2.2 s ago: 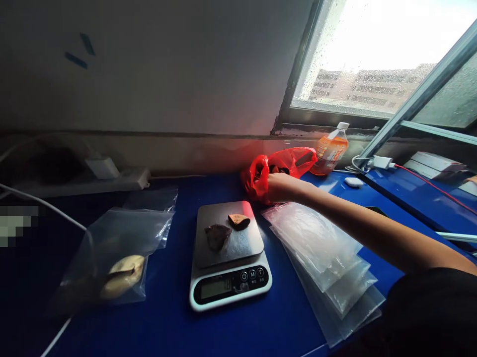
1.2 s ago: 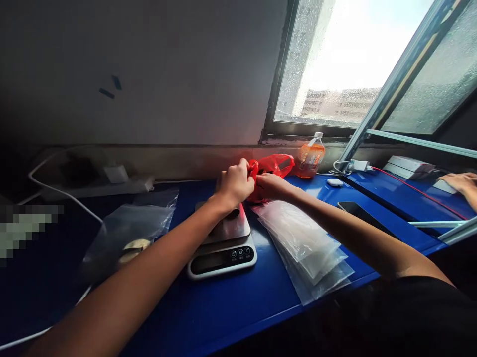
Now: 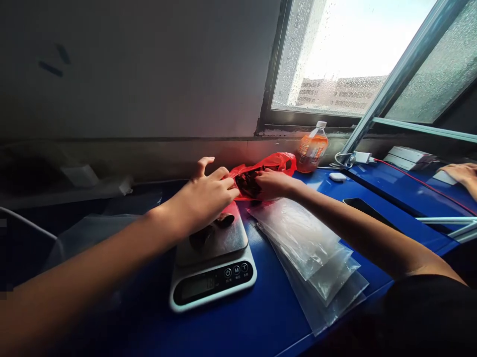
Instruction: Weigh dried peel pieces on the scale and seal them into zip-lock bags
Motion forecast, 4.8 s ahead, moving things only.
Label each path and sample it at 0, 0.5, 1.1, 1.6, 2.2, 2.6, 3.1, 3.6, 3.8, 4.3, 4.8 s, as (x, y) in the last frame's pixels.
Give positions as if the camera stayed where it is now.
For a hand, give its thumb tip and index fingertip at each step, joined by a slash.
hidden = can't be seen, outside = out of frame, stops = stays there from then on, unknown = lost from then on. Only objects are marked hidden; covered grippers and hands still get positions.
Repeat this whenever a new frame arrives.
left hand: (224, 202)/(232, 204) (215, 205)/(231, 209) (212, 203)/(226, 199) (156, 228)/(171, 218) (134, 228)/(148, 218) (144, 237)/(155, 224) (142, 232)/(153, 226) (241, 185)/(248, 189) (231, 181)/(233, 180) unknown
right hand: (254, 192)/(256, 187) (247, 186)/(249, 187) (261, 173)/(260, 180) (237, 235)/(223, 232) (295, 189)/(296, 192) (292, 192)/(293, 192) (296, 184)/(295, 182) stops

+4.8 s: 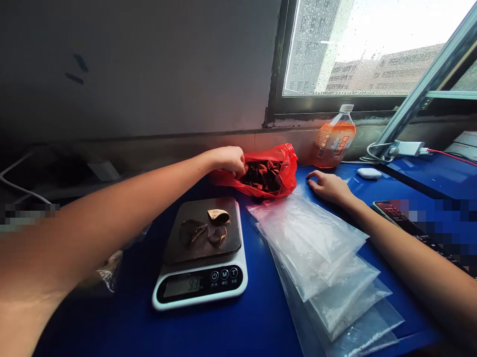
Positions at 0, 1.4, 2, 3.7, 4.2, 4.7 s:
red plastic bag of dried peel: (262, 174) (239, 185) stops
small dried peel piece: (218, 236) hidden (139, 213) hidden hidden hidden
left hand: (240, 177)/(240, 177) (222, 241)/(218, 249) (133, 222)/(134, 225) unknown
right hand: (310, 183)/(308, 180) (270, 184)/(274, 189) (254, 208)/(257, 211) (284, 203)/(274, 205) (287, 209)/(273, 208) (281, 215)/(264, 206)

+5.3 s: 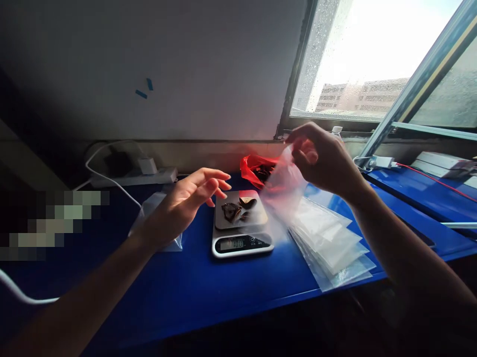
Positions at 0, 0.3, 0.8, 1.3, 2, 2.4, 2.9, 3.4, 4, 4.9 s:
clear zip-lock bag: (282, 196) (186, 229) (184, 236) (180, 251) (192, 250) (197, 249) (198, 253) (199, 253) (197, 229) (212, 243)
left hand: (222, 181)/(229, 180) (183, 193)/(184, 188) (183, 203)/(189, 195) (204, 228)/(187, 246) (208, 220)/(204, 236) (211, 228)/(206, 239) (209, 238)/(208, 244) (208, 234)/(206, 244) (199, 228)/(186, 241) (215, 276)/(234, 211)
right hand: (296, 155)/(285, 149) (229, 192)/(231, 176) (219, 221)/(215, 203) (206, 243)/(204, 223) (193, 248)/(209, 225) (197, 245)/(213, 225) (197, 247)/(211, 227) (213, 243)/(212, 224) (203, 246)/(199, 213) (206, 255)/(210, 212)

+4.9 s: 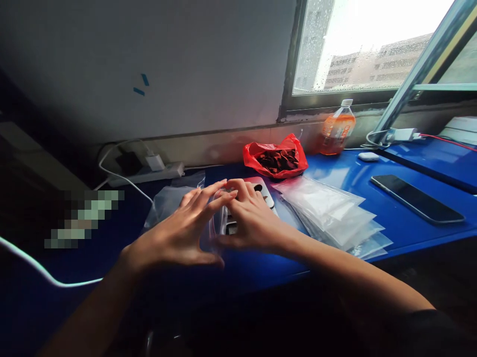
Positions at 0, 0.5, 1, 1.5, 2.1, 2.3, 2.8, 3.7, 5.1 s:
broad dark dried peel piece: (236, 196) (236, 196) (236, 196) (236, 196) (236, 196) (236, 196) (236, 196) (236, 196) (212, 209)
curled peel piece with pale inside: (258, 187) (258, 187) (258, 187) (258, 187) (253, 190) (252, 191) (249, 189) (232, 186) (203, 202)
long dried peel piece: (257, 202) (257, 202) (214, 207) hidden hidden hidden hidden hidden hidden
clear zip-lock bag: (212, 224) (202, 208) (207, 213) (215, 223) (200, 200) (196, 197) (204, 203) (207, 203) (208, 202)
left hand: (224, 258)/(236, 195) (223, 236)/(207, 168) (229, 237)/(210, 175) (229, 247)/(230, 189) (217, 223)/(188, 162) (212, 216)/(185, 158) (217, 223)/(203, 170) (219, 224)/(210, 174) (226, 227)/(200, 167)
right hand: (214, 239)/(214, 200) (269, 199)/(265, 200) (232, 205)/(229, 207) (221, 218)/(211, 202) (233, 182)/(218, 175) (256, 183)/(250, 175) (257, 184)/(255, 180) (243, 178)/(233, 182) (237, 188)/(222, 165)

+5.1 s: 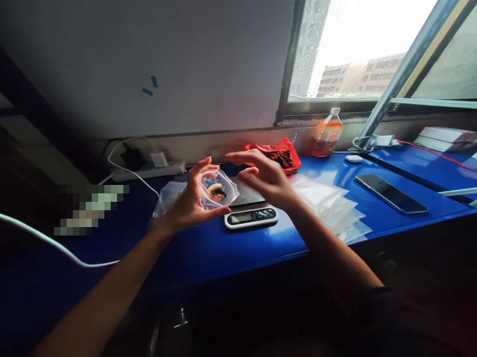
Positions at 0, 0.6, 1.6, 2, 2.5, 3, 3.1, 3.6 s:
broad dark dried peel piece: (219, 196) (208, 189) (228, 193) (236, 195) (251, 189) (246, 210) (242, 209) (226, 228)
curled peel piece with pale inside: (214, 188) (197, 188) (233, 191) (247, 192) (261, 186) (256, 205) (251, 205) (235, 224)
long dried peel piece: hidden hidden hidden (251, 206) (261, 198) (264, 217) (259, 216) (236, 243)
clear zip-lock bag: (216, 190) (204, 181) (224, 168) (229, 179) (249, 173) (243, 194) (239, 193) (222, 216)
left hand: (231, 214)/(210, 160) (226, 203)/(194, 153) (243, 182)/(230, 147) (201, 150)/(194, 139) (230, 163)/(232, 170) (211, 174)/(214, 182) (208, 173)/(210, 178) (210, 176)/(212, 180)
right hand: (243, 177)/(230, 158) (260, 171)/(247, 165) (244, 190)/(239, 169) (242, 141)/(237, 142) (268, 143)/(265, 142) (254, 152)/(248, 154) (249, 158)/(243, 159) (227, 177)/(214, 159)

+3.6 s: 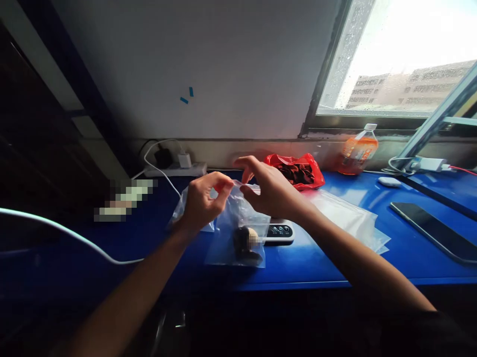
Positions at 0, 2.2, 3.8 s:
clear zip-lock bag: (238, 226) (206, 193) (206, 196)
left hand: (231, 184)/(232, 187) (207, 187)/(210, 184) (214, 191)/(212, 187)
right hand: (247, 186)/(237, 167) (296, 167)/(300, 167) (293, 173)/(294, 171)

